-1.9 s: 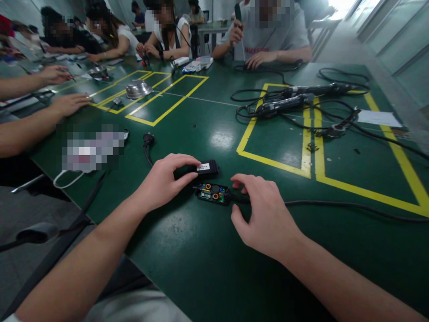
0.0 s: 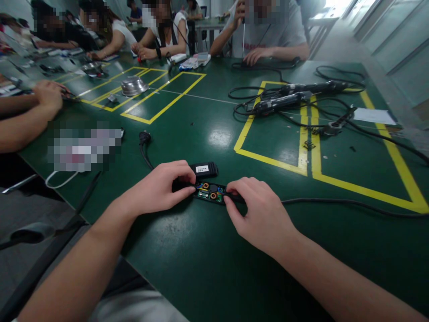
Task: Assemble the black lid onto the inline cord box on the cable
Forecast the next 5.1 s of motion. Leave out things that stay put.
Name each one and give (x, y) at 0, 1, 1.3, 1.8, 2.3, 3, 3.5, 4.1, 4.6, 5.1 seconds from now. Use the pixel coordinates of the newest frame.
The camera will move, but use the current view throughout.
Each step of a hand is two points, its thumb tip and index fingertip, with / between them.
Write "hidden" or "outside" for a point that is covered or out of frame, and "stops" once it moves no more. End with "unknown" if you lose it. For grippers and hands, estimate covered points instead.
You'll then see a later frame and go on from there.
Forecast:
black lid with white label: (204, 170) (204, 170) (204, 170) (203, 168) (211, 190) (211, 190) (211, 190) (211, 189) (213, 185) (204, 168)
left hand: (196, 189)/(193, 187) (193, 187)/(194, 190) (194, 180)/(193, 183) (196, 175)/(199, 167) (199, 193)/(210, 187) (201, 197)/(210, 189) (201, 197)/(210, 189) (202, 194)/(211, 185) (204, 186)/(210, 182) (196, 171)/(196, 162)
right hand: (229, 197)/(224, 198) (233, 193)/(228, 198) (233, 192)/(230, 199) (235, 194)/(230, 199) (231, 200)/(227, 179) (226, 197)/(223, 188) (225, 197)/(223, 189) (224, 197)/(222, 188) (224, 189)/(222, 186) (229, 195)/(226, 187)

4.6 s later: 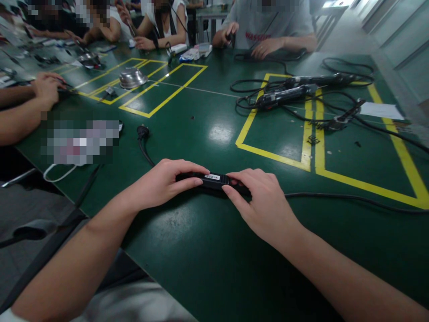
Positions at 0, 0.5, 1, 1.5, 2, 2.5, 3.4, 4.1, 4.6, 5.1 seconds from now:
black lid with white label: (213, 180) (204, 163) (200, 159) (200, 159) (200, 159) (200, 159) (213, 185) (203, 163) stops
left hand: (205, 181)/(210, 177) (196, 166)/(197, 157) (195, 182)/(194, 183) (197, 179)/(197, 180) (196, 181)/(195, 185) (196, 180)/(198, 184) (206, 191)/(214, 178) (195, 168)/(192, 165) (197, 182)/(195, 183) (192, 178)/(194, 184)
right hand: (224, 184)/(223, 181) (230, 190)/(227, 182) (230, 191)/(228, 192) (233, 187)/(230, 188) (235, 187)/(233, 195) (236, 189)/(233, 198) (223, 195)/(222, 182) (230, 192)/(229, 190) (228, 191)/(225, 192) (234, 188)/(229, 192)

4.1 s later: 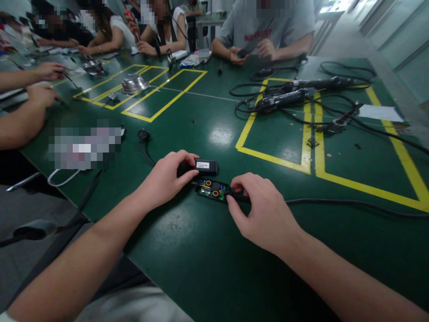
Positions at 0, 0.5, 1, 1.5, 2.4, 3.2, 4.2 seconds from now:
black lid with white label: (204, 166) (205, 165) (205, 165) (205, 165) (205, 165) (213, 189) (203, 166)
left hand: (197, 171)/(193, 169) (199, 185)/(196, 187) (193, 181)/(195, 187) (193, 181)/(195, 186) (195, 183)/(198, 189) (206, 193)/(214, 185) (196, 177)/(195, 177)
right hand: (231, 195)/(230, 193) (229, 194)/(227, 195) (235, 191)/(230, 196) (235, 190)/(231, 196) (234, 192)/(234, 201) (227, 200)/(226, 177) (229, 197)/(227, 194)

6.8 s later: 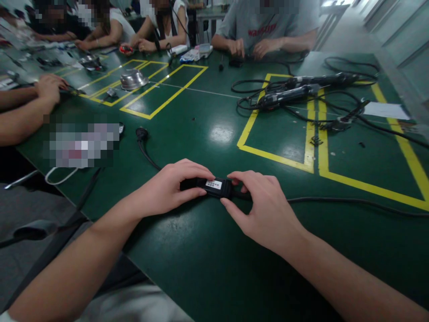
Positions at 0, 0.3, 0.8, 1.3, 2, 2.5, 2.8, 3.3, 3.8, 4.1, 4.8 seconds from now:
black lid with white label: (215, 187) (206, 163) (210, 166) (210, 166) (210, 166) (198, 162) (208, 167) (215, 186) (199, 160) (203, 163) (203, 163)
left hand: (205, 191)/(215, 181) (199, 169)/(198, 163) (197, 182)/(195, 183) (198, 183)/(198, 183) (197, 179)/(198, 182) (193, 168)/(192, 164) (201, 174)/(207, 164) (206, 191)/(217, 184) (195, 169)/(195, 161) (197, 181)/(196, 180) (196, 182)/(198, 182)
right hand: (226, 197)/(225, 182) (230, 192)/(230, 187) (229, 191)/(226, 193) (231, 189)/(228, 190) (234, 188)/(231, 195) (237, 188)/(232, 193) (238, 189)/(234, 196) (229, 197)/(223, 181) (228, 194)/(227, 182) (229, 192)/(226, 192) (235, 187)/(230, 189)

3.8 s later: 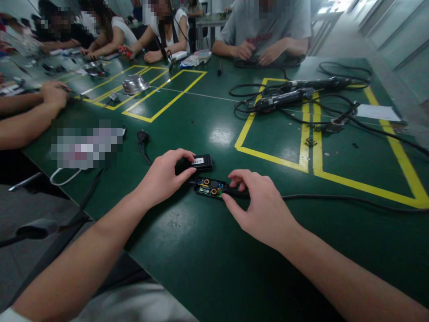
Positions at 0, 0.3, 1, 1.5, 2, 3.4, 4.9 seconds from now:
black lid with white label: (199, 162) (202, 164) (202, 164) (202, 164) (202, 164) (212, 187) (203, 163)
left hand: (195, 170)/(195, 162) (197, 181)/(196, 181) (196, 182)/(198, 183) (194, 181)/(197, 186) (194, 182)/(197, 187) (206, 194)/(217, 182) (198, 187)/(197, 186)
right hand: (227, 195)/(226, 183) (228, 193)/(226, 193) (234, 188)/(229, 190) (236, 186)/(233, 193) (235, 189)/(234, 197) (224, 195)/(222, 184) (229, 190)/(226, 191)

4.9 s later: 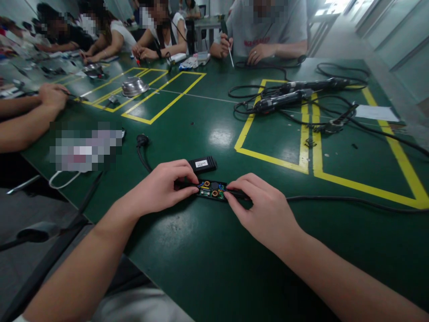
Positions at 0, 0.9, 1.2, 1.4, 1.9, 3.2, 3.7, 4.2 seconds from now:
black lid with white label: (202, 165) (202, 165) (202, 165) (202, 165) (214, 186) (206, 169) stops
left hand: (198, 189)/(197, 188) (195, 184)/(195, 188) (195, 184)/(195, 189) (193, 174)/(207, 171) (203, 188)/(217, 181) (197, 172)/(199, 172) (196, 188)/(197, 189) (195, 187)/(198, 191)
right hand: (229, 192)/(226, 193) (234, 190)/(230, 198) (234, 191)/(232, 199) (236, 191)/(231, 194) (238, 200)/(231, 177) (231, 193)/(230, 195) (230, 192)/(228, 195) (235, 190)/(233, 198)

